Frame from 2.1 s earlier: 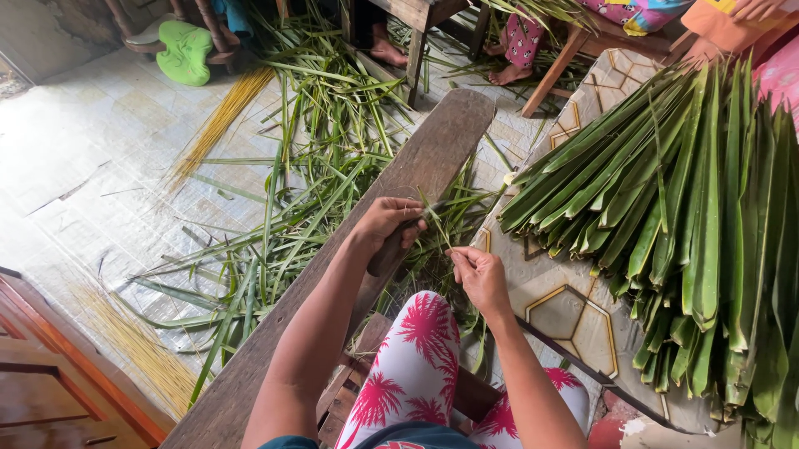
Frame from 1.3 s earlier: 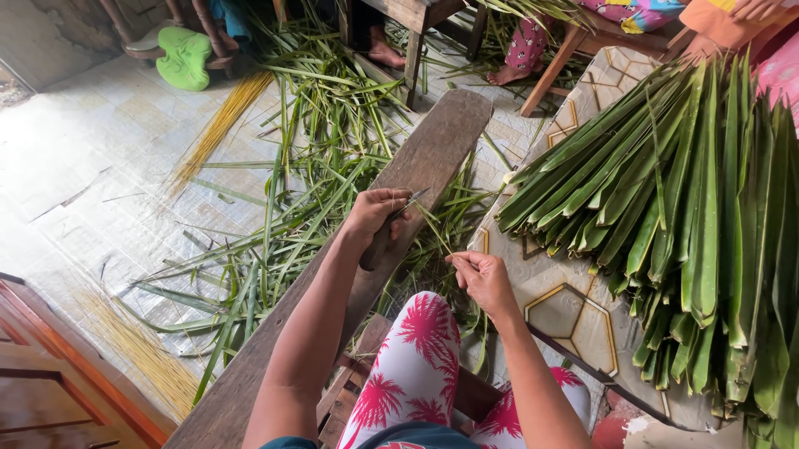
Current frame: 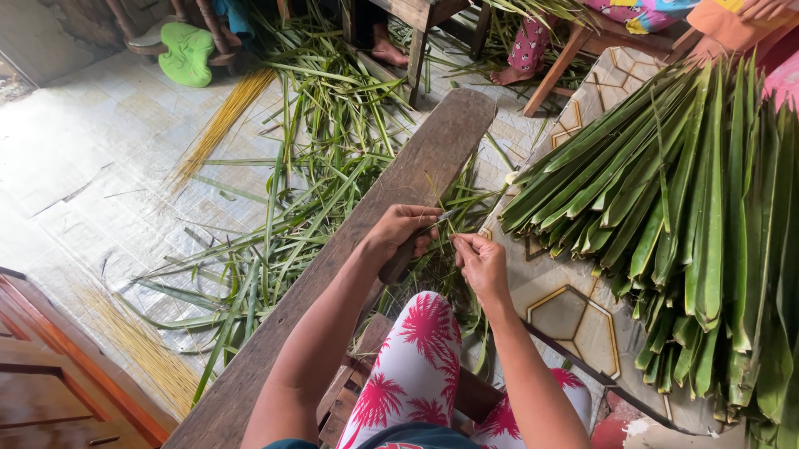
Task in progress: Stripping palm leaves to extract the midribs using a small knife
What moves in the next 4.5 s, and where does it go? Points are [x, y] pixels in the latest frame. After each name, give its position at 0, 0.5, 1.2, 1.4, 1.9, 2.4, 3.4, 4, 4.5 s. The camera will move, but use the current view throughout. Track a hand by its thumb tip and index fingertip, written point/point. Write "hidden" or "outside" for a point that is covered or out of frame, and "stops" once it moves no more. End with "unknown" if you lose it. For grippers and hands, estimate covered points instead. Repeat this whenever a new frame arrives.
small knife with dark handle: [411, 246] [391, 227] [399, 237] [407, 246] [408, 248] [408, 247] [419, 250] [388, 228] [373, 214]
thin palm leaf midrib: [443, 212] [432, 222] [458, 214] [453, 213] [449, 216] [449, 215] [449, 213] [437, 223] [431, 225]
left hand: [433, 218]/[439, 211] [404, 196]/[407, 190] [420, 209]/[428, 200] [433, 219]/[442, 211] [434, 220]/[443, 212] [433, 221]/[443, 211] [442, 229]/[448, 223] [404, 195]/[409, 188] [370, 178]/[373, 170]
right hand: [458, 240]/[451, 236] [451, 252]/[444, 249] [471, 247]/[463, 246] [470, 248]/[462, 248] [467, 249]/[459, 249] [466, 250]/[460, 248] [467, 248]/[460, 247] [459, 255]/[452, 251] [458, 258]/[451, 254]

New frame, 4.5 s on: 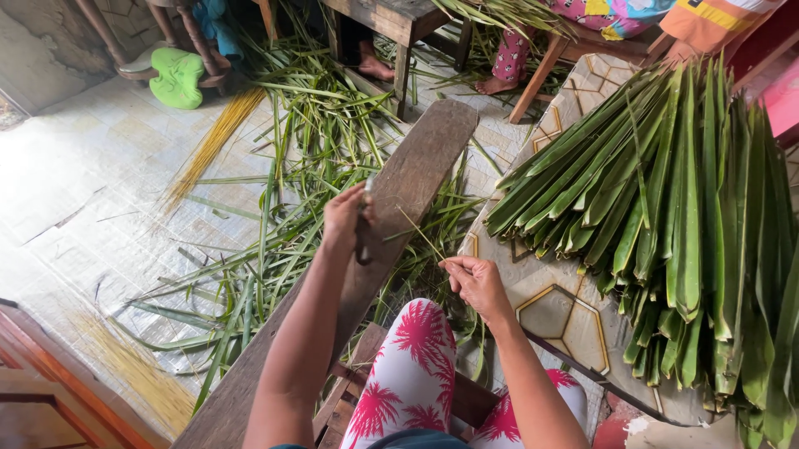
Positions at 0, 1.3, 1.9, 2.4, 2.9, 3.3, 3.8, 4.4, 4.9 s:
small knife with dark handle: [365, 224] [411, 260] [413, 260] [412, 260] [417, 260] [403, 251] [385, 235] [381, 242] [402, 252]
thin palm leaf midrib: [421, 233] [428, 214] [428, 213] [427, 212] [430, 213] [432, 211] [423, 216] [434, 209] [430, 209]
left hand: [361, 190]/[363, 182] [434, 235]/[440, 229] [434, 234]/[439, 229] [435, 233]/[438, 229] [439, 240]/[441, 236] [427, 223]/[431, 219] [400, 201]/[404, 195] [396, 204]/[402, 196] [422, 225]/[430, 218]
right hand: [448, 264]/[442, 262] [449, 245]/[443, 246] [449, 244]/[444, 245] [449, 243]/[445, 244] [450, 242]/[445, 247] [451, 243]/[447, 241] [445, 246]/[443, 242] [453, 242]/[446, 241] [453, 241]/[445, 242]

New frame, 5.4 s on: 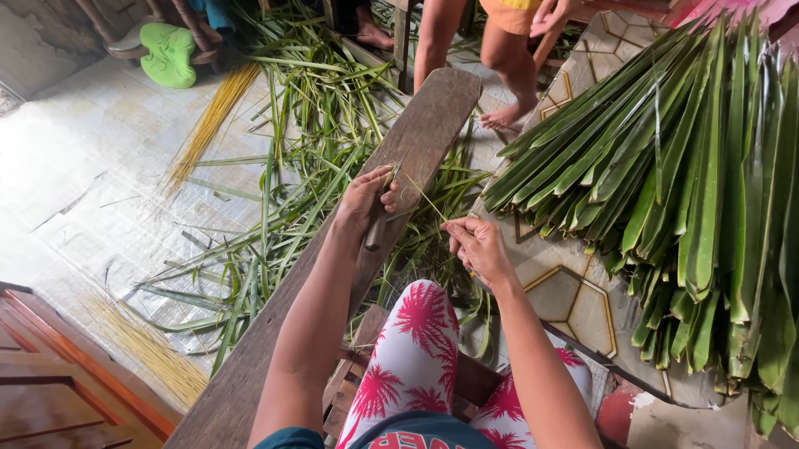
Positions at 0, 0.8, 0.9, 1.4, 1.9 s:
small knife with dark handle: [381, 210] [409, 236] [412, 237] [394, 224] [385, 209]
thin palm leaf midrib: [426, 198] [439, 183] [437, 183] [430, 190] [429, 195]
left hand: [387, 174]/[390, 167] [433, 211]/[439, 204] [438, 215]/[445, 211] [414, 195]/[421, 189] [395, 172]/[398, 168]

